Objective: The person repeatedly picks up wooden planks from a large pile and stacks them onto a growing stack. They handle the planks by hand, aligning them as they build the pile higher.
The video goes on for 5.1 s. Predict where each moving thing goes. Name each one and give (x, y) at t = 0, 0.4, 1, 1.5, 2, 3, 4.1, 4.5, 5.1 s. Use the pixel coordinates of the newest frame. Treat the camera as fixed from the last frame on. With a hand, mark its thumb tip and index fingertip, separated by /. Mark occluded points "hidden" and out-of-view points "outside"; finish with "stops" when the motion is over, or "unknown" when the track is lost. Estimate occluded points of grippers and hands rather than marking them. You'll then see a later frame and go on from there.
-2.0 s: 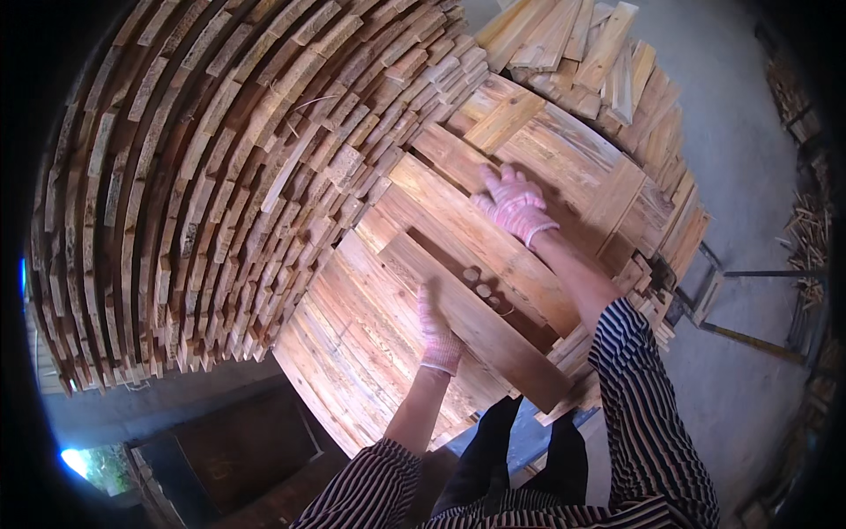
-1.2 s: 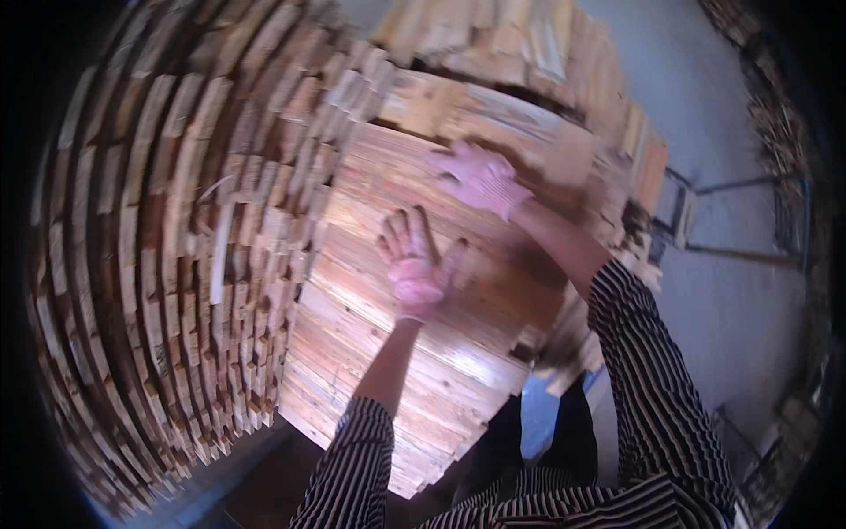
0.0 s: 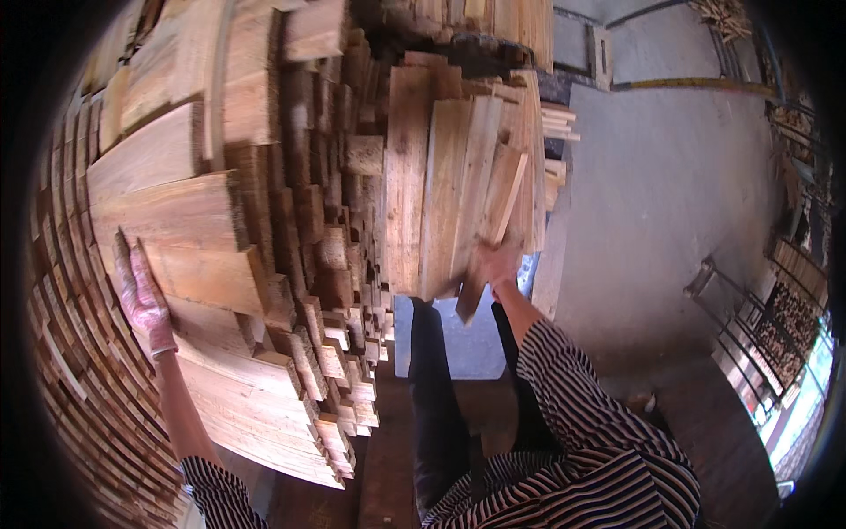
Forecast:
wooden plank: (493, 225) outside (178, 104) (198, 96) stops
wooden plank: (408, 172) (408, 172) (408, 172) (408, 172) (432, 164) (179, 62) (197, 41) stops
knotty wooden plank: hidden hidden hidden hidden hidden hidden (471, 201) (413, 154) (477, 208)
wooden plank: hidden hidden hidden hidden hidden hidden (489, 209) (432, 158) (493, 211)
left hand: (132, 263)/(122, 236) (162, 247)/(128, 238) (167, 239)/(133, 228) (154, 239)/(127, 228) (147, 241)/(125, 225) (167, 244)/(135, 231) (148, 252)/(126, 239) stops
right hand: (477, 242)/(497, 242) (334, 167)/(370, 86) (132, 132)/(131, 103) (459, 172)/(461, 162) (440, 208)/(451, 199) (137, 89)/(138, 65) (462, 211)/(479, 200) (400, 164)/(449, 133) (487, 192)/(481, 183)

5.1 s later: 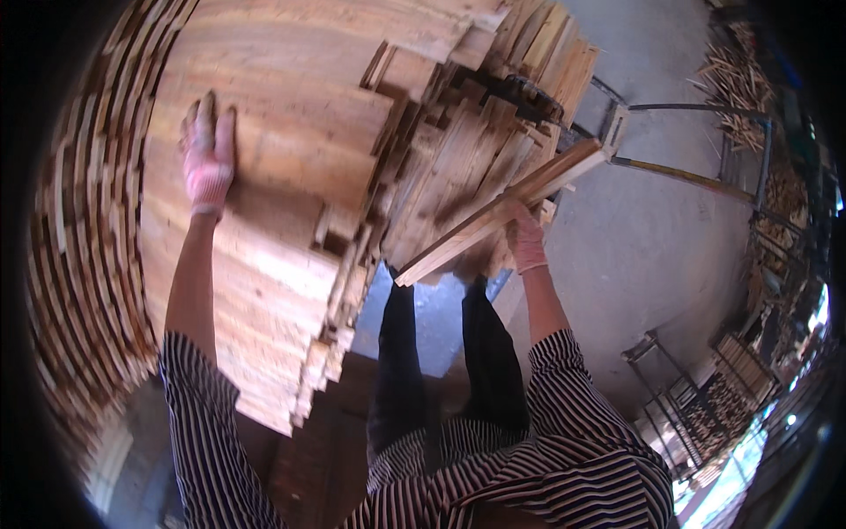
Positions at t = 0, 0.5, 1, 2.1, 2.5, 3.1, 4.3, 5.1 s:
knotty wooden plank: (500, 209) (474, 266) (275, 326) (267, 364) (286, 356) stops
wooden plank: (505, 218) (498, 277) (371, 229) (317, 153) (329, 139) (328, 151) stops
pale wooden plank: hidden hidden hidden hidden hidden hidden (480, 188) (157, 302)
pale wooden plank: hidden hidden hidden hidden hidden hidden (547, 215) (186, 98)
left hand: (236, 116)/(218, 97) (508, 318)/(444, 252) (294, 374)/(246, 339) (277, 379)/(247, 362) (286, 376)/(261, 359) (430, 371)/(409, 336) (472, 234)/(472, 222) (188, 365)/(173, 334)
right hand: (512, 201)/(506, 194) (531, 223)/(491, 207) (379, 168)/(432, 163) (365, 159)/(305, 157) (330, 152)/(307, 155) (460, 149)/(483, 114) (557, 220)/(548, 207) (227, 104)/(230, 46)

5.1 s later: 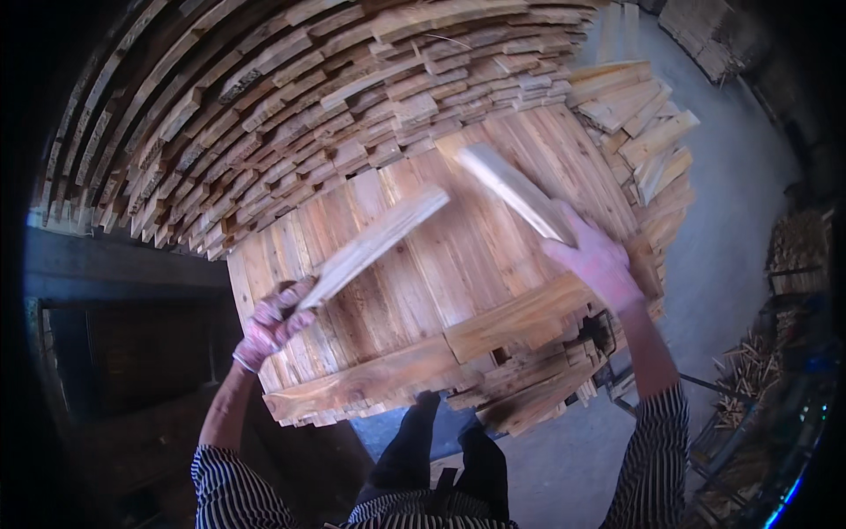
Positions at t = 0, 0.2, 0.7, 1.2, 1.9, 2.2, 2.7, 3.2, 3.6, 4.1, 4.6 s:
pale wooden plank: (354, 261) (311, 221) (326, 223) (299, 226) stops
pale wooden plank: (549, 218) (517, 168) (480, 159) (473, 149) stops
wooden plank: hidden hidden hidden hidden (540, 353) (540, 353) (540, 353) (539, 343) (538, 369) (538, 436) (555, 429)
wooden plank: hidden hidden hidden hidden (513, 373) (522, 380) (531, 401) (531, 372) (530, 392) (525, 443) (553, 421)
wooden plank: hidden hidden hidden hidden (536, 385) (542, 392) (532, 409) (535, 380) (532, 400) (530, 447) (569, 424)
left hand: (316, 322)/(315, 284) (285, 272)/(274, 237) (291, 266)/(281, 229) (324, 299)/(300, 254) (453, 411)/(442, 398) (460, 407)/(449, 394) (476, 461)/(480, 432) (497, 364)/(485, 342) (504, 398)/(497, 371) (532, 444)/(515, 432) (545, 478)/(521, 430)
right hand: (555, 247)/(568, 207) (506, 187)/(496, 144) (491, 150)/(469, 140) (511, 200)/(517, 153) (525, 381)/(551, 395) (519, 389)/(536, 396) (513, 415)/(514, 407) (526, 373)/(536, 374) (533, 392)/(529, 387) (538, 423)/(525, 418) (555, 445)/(553, 419)

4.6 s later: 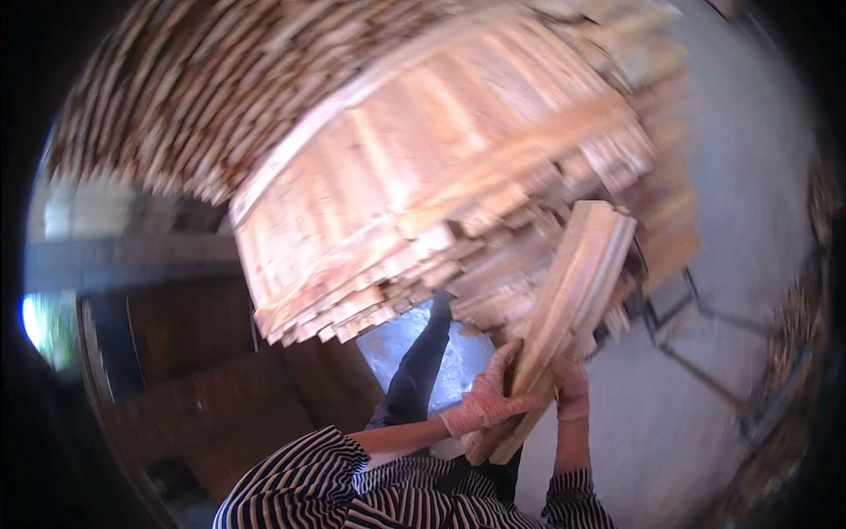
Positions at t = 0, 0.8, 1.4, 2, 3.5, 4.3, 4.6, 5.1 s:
wooden plank: (535, 324) (231, 286) (229, 267) (242, 272) (248, 262) stops
wooden plank: (550, 328) (370, 186) (276, 241) (272, 252) stops
wooden plank: (568, 331) (365, 182) (348, 182) (353, 174) (295, 237) stops
wooden plank: hidden hidden hidden hidden (537, 302) (539, 291) (544, 309) (559, 342)
wooden plank: hidden hidden hidden hidden hidden (509, 287) (510, 310) (513, 325)
left hand: (535, 400)/(509, 338) (260, 271)/(244, 275) (257, 263)/(245, 262) (254, 222)/(264, 231) (329, 326)/(329, 292) (452, 312)/(457, 313) (451, 355)/(454, 353) (479, 378)/(483, 368)
right hand: (553, 358)/(553, 328) (349, 189)/(367, 129) (261, 244)/(269, 202) (357, 189)/(359, 145) (424, 351)/(429, 345) (516, 299)/(530, 312) (537, 325)/(549, 318) (553, 372)/(558, 359)

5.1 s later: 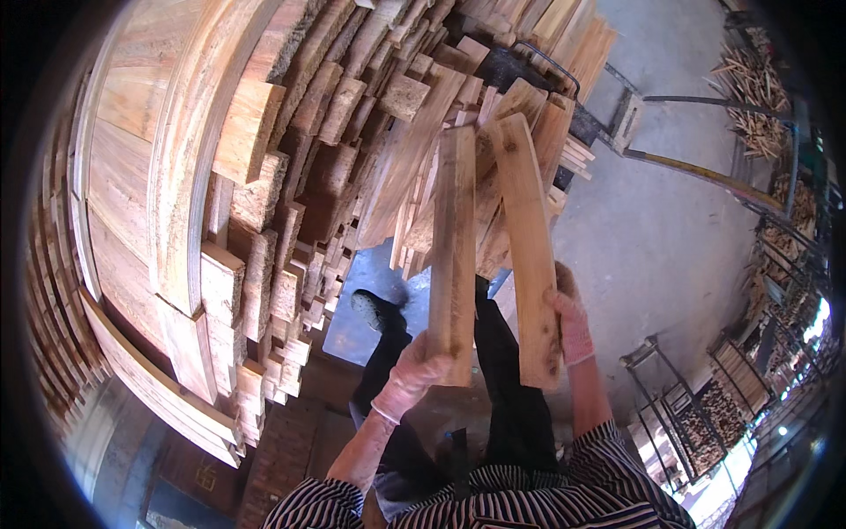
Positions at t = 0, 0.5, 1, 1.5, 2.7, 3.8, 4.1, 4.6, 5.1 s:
wooden plank: (531, 249) (514, 260) (514, 251) (595, 281) (133, 359) (140, 287) stops
wooden plank: (453, 254) (491, 258) (493, 249) (552, 271) (160, 366) (117, 252) (120, 231) (132, 251) (132, 251)
wooden plank: hidden (430, 190) (415, 187) (516, 297) (161, 376) (151, 336) (160, 333) (158, 315) (163, 182)
left hand: (452, 360)/(451, 328) (432, 274)/(403, 244) (427, 215)/(400, 206) (532, 394)/(487, 327) (131, 374)/(140, 344) (96, 331)/(107, 298) (105, 331)/(113, 301) (89, 316)/(105, 282) (132, 249)/(91, 225)
right hand: (546, 289)/(540, 260) (492, 293)/(492, 277) (482, 300)/(500, 261) (493, 410)/(532, 311) (154, 406)/(126, 343) (134, 283)/(113, 223) (130, 261)/(120, 211) (122, 308)/(108, 251) (113, 211)/(116, 170)

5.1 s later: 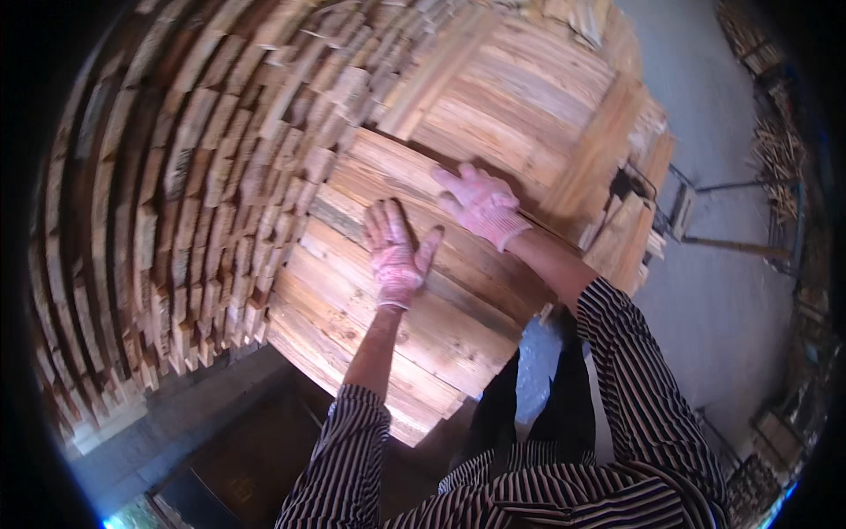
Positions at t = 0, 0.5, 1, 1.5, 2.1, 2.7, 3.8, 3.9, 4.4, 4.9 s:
wooden plank: (463, 201) (487, 211) (487, 211) (487, 211) (487, 211) (487, 211) hidden hidden hidden hidden
wooden plank: hidden (605, 245) (605, 245) (612, 265) (620, 277) (627, 324) (568, 253) (560, 212) (494, 158) (494, 158)
bundle of wooden planks: hidden (576, 248) (576, 248) (576, 248) (577, 258) (641, 317) (555, 291) (542, 277) (473, 248) (488, 213)
left hand: (439, 233)/(390, 198) (463, 271)/(419, 241) (577, 299)/(558, 278) (585, 317)/(576, 313) (560, 320)/(543, 311) (625, 368)/(597, 340) (540, 273)/(539, 247) (504, 277)/(506, 252) (447, 244)/(455, 226) (457, 213)/(470, 196)
right hand: (442, 200)/(442, 174) (481, 244)/(493, 203) (623, 295)/(624, 289) (603, 270)/(616, 267) (608, 291)/(614, 283) (618, 321)/(600, 324) (587, 293)/(589, 218) (553, 255)/(549, 188) (480, 245)/(476, 189) (484, 143)/(486, 108)

